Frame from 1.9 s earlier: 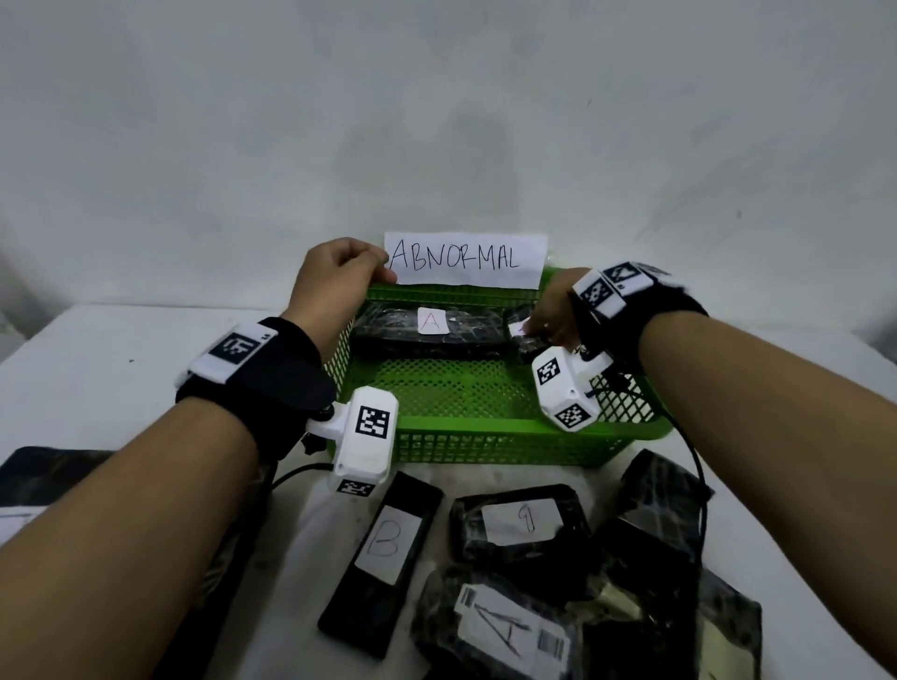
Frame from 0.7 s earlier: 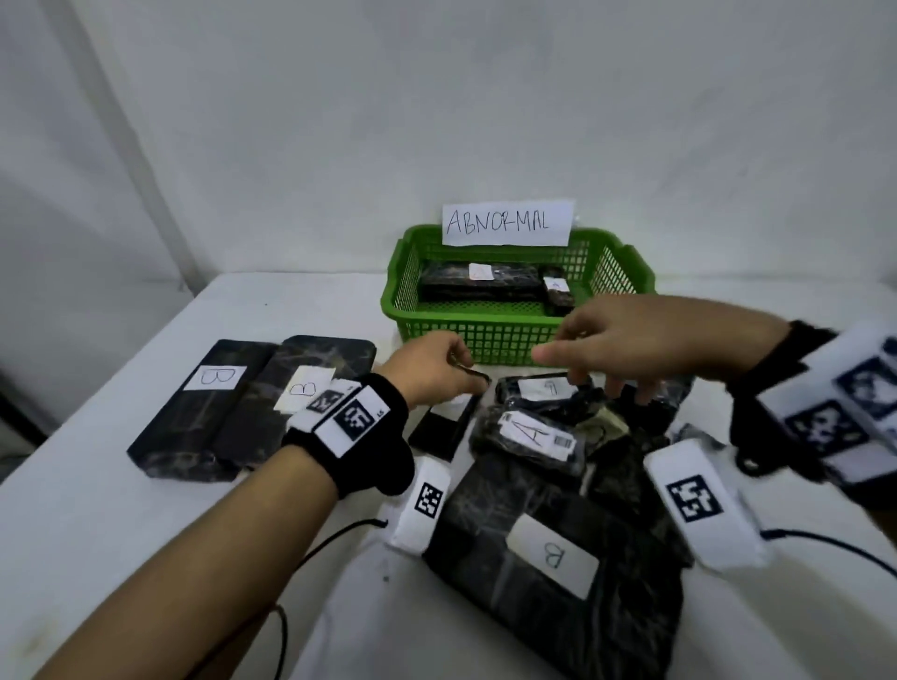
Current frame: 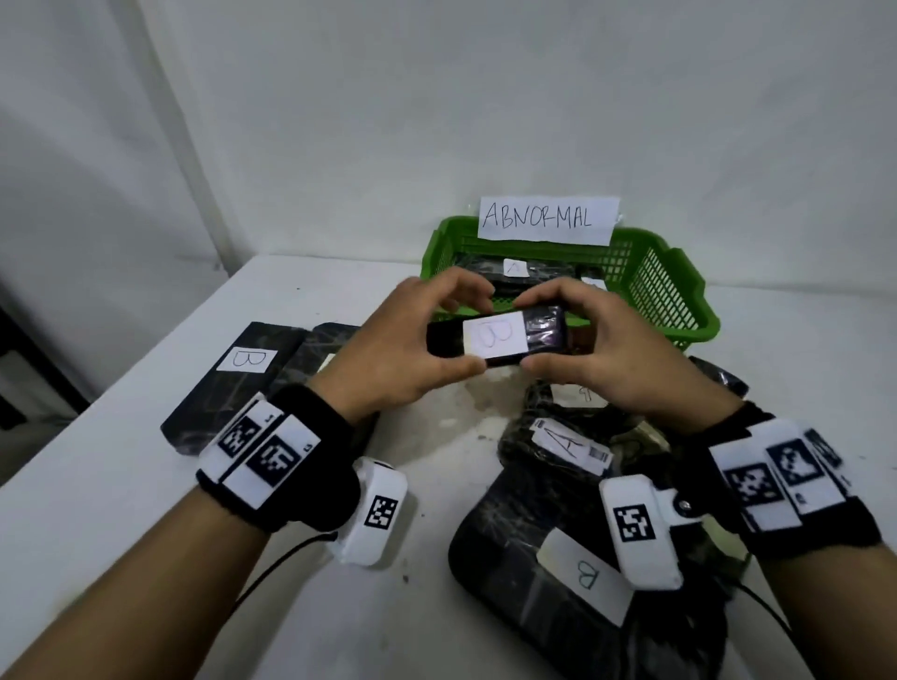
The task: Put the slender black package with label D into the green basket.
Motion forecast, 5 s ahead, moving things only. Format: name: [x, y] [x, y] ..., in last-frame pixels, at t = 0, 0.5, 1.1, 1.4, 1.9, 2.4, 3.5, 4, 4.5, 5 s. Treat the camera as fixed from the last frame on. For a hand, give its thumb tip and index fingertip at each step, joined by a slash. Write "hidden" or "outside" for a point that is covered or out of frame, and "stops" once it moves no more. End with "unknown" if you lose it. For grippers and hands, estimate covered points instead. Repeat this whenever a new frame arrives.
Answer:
thin flat black package with label B: [496, 336] [524, 298] [536, 306] [541, 296] [544, 314] [547, 297] [540, 304] [536, 298] [541, 309] [560, 298]
left hand: [484, 362]/[489, 295] [500, 283]/[500, 270] [517, 306]/[512, 287] [517, 292]/[512, 278] [536, 313]/[527, 300] [532, 303]/[517, 266] [525, 297]/[519, 294] [523, 302]/[509, 276] [529, 318]/[523, 285] [561, 335]/[557, 256]
right hand: [520, 368]/[516, 308] [539, 301]/[550, 281] [546, 303]/[559, 289] [551, 300]/[567, 278] [552, 309]/[585, 268] [561, 309]/[575, 273] [556, 296]/[571, 284] [555, 305]/[576, 267] [560, 303]/[585, 271] [585, 286]/[588, 265]

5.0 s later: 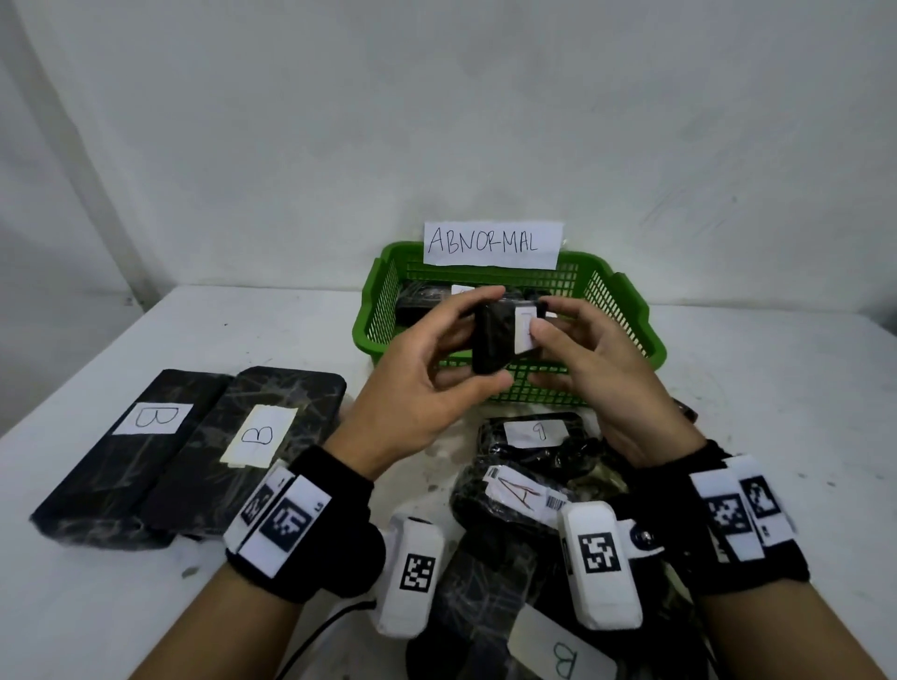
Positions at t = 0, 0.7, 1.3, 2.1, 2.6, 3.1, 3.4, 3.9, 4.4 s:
thin flat black package with label B: [507, 334] [524, 335] [518, 315] [523, 319] [488, 341] [493, 304] [509, 307] [522, 324] [491, 355]
left hand: [509, 379]/[501, 294] [482, 366]/[511, 294] [506, 381]/[502, 331] [488, 391]/[492, 332] [471, 381]/[467, 332] [454, 318]/[473, 309] [481, 359]/[486, 323] [495, 397]/[497, 347] [475, 409]/[504, 371]
right hand: [532, 321]/[535, 297] [498, 370]/[543, 279] [526, 327]/[525, 291] [553, 292]/[527, 281] [493, 346]/[481, 320] [476, 361]/[467, 306] [483, 344]/[549, 217] [508, 323]/[548, 253] [489, 323]/[514, 281]

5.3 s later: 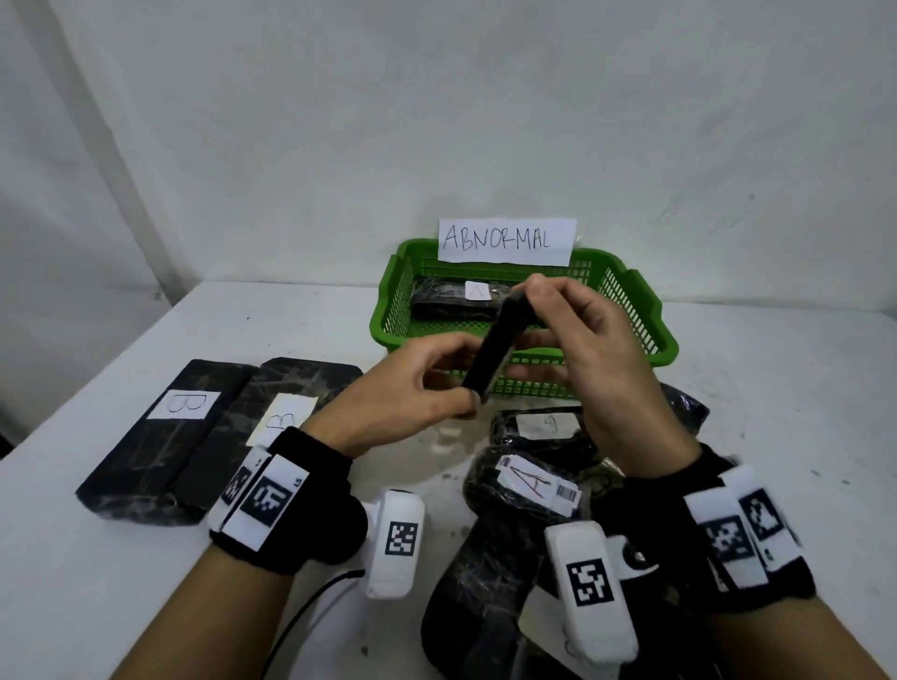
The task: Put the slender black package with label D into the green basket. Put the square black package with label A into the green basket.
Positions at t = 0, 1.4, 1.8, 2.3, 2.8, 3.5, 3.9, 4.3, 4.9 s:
thin flat black package with label B: [499, 345] [154, 543] [140, 546] stops
thick black package with barcode label A: [526, 487] [526, 487] [526, 487] [519, 484] [518, 344] [530, 336] [540, 315] [534, 352] [538, 343]
left hand: [481, 395]/[500, 350] [74, 474]/[88, 455] [449, 441]/[447, 436] [506, 457]/[497, 433] [507, 337]/[497, 303] [522, 341]/[516, 312] [508, 320]/[512, 279] [520, 325]/[525, 293] [529, 359]/[522, 309]
right hand: [536, 285]/[509, 302] [138, 570]/[176, 541] [449, 434]/[472, 443] [520, 518]/[525, 457] [523, 342]/[519, 327] [535, 338]/[534, 321] [547, 320]/[554, 303] [535, 356]/[522, 328] [539, 342]/[538, 313]

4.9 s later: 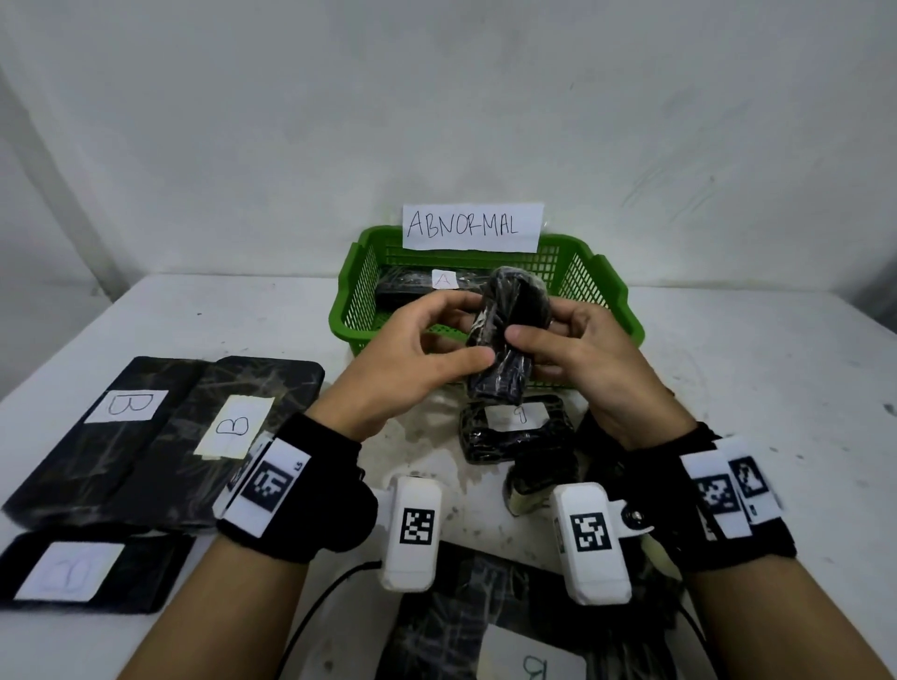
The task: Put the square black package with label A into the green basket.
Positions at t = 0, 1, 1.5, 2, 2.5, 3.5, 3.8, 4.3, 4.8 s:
thick black package with barcode label A: [506, 334] [525, 311] [497, 306] [509, 317] [498, 313] [507, 300] [492, 294] [497, 302] [491, 315]
left hand: [496, 351]/[488, 299] [482, 323]/[491, 297] [475, 333]/[473, 287] [466, 322]/[479, 299] [485, 327]/[470, 286] [483, 329]/[475, 283] [467, 326]/[463, 282] [473, 327]/[460, 313] [457, 332]/[453, 314]
right hand: [506, 332]/[505, 302] [517, 323]/[522, 278] [509, 306]/[515, 281] [509, 328]/[520, 285] [509, 311]/[509, 303] [512, 306]/[514, 282] [520, 286]/[499, 282] [508, 296]/[477, 286] [503, 312]/[524, 282]

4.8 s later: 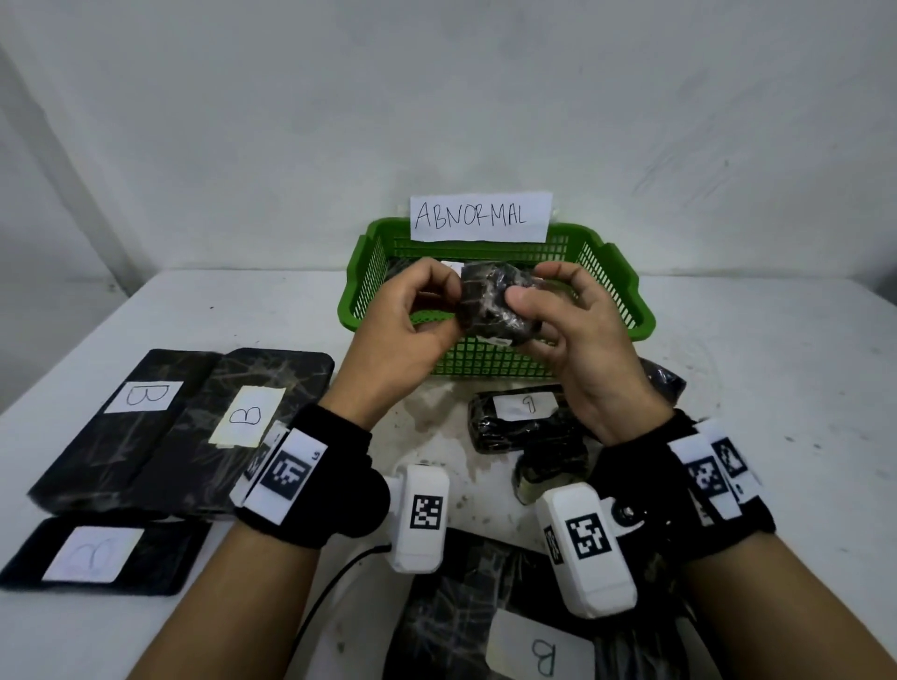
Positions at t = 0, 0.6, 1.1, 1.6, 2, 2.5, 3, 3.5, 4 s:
thick black package with barcode label A: [498, 303] [498, 299] [507, 305] [516, 315] [507, 292] [512, 306] [508, 302] [508, 304] [519, 294]
left hand: [465, 321]/[461, 303] [459, 269]/[472, 293] [487, 314]/[480, 277] [483, 317]/[484, 276] [475, 320]/[467, 264] [474, 336]/[486, 273] [456, 318]/[483, 261] [480, 289]/[475, 269] [486, 325]/[481, 255]
right hand: [510, 299]/[531, 269] [493, 330]/[525, 246] [508, 299]/[525, 241] [514, 311]/[535, 269] [557, 246]/[527, 231] [546, 248]/[494, 273] [490, 321]/[498, 287] [473, 347]/[509, 257] [515, 299]/[523, 258]

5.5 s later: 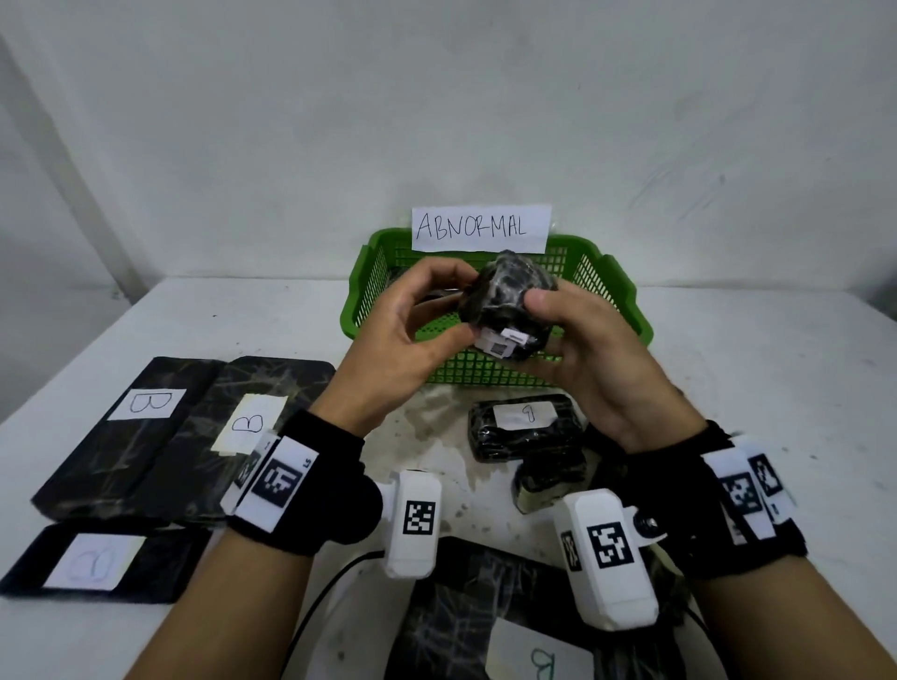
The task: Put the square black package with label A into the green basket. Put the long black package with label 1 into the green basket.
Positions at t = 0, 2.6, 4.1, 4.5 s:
thick black package with barcode label A: [506, 306] [563, 295] [567, 308] hidden
thick rounded black package with narrow B label: [524, 426] [524, 426] [473, 394] [460, 321]
left hand: [483, 330]/[479, 283] [475, 226]/[488, 235] [453, 425]/[424, 368] [443, 323]/[439, 295]
right hand: [515, 304]/[501, 291] [560, 297]/[557, 282] [480, 395]/[481, 348] [483, 335]/[482, 287]

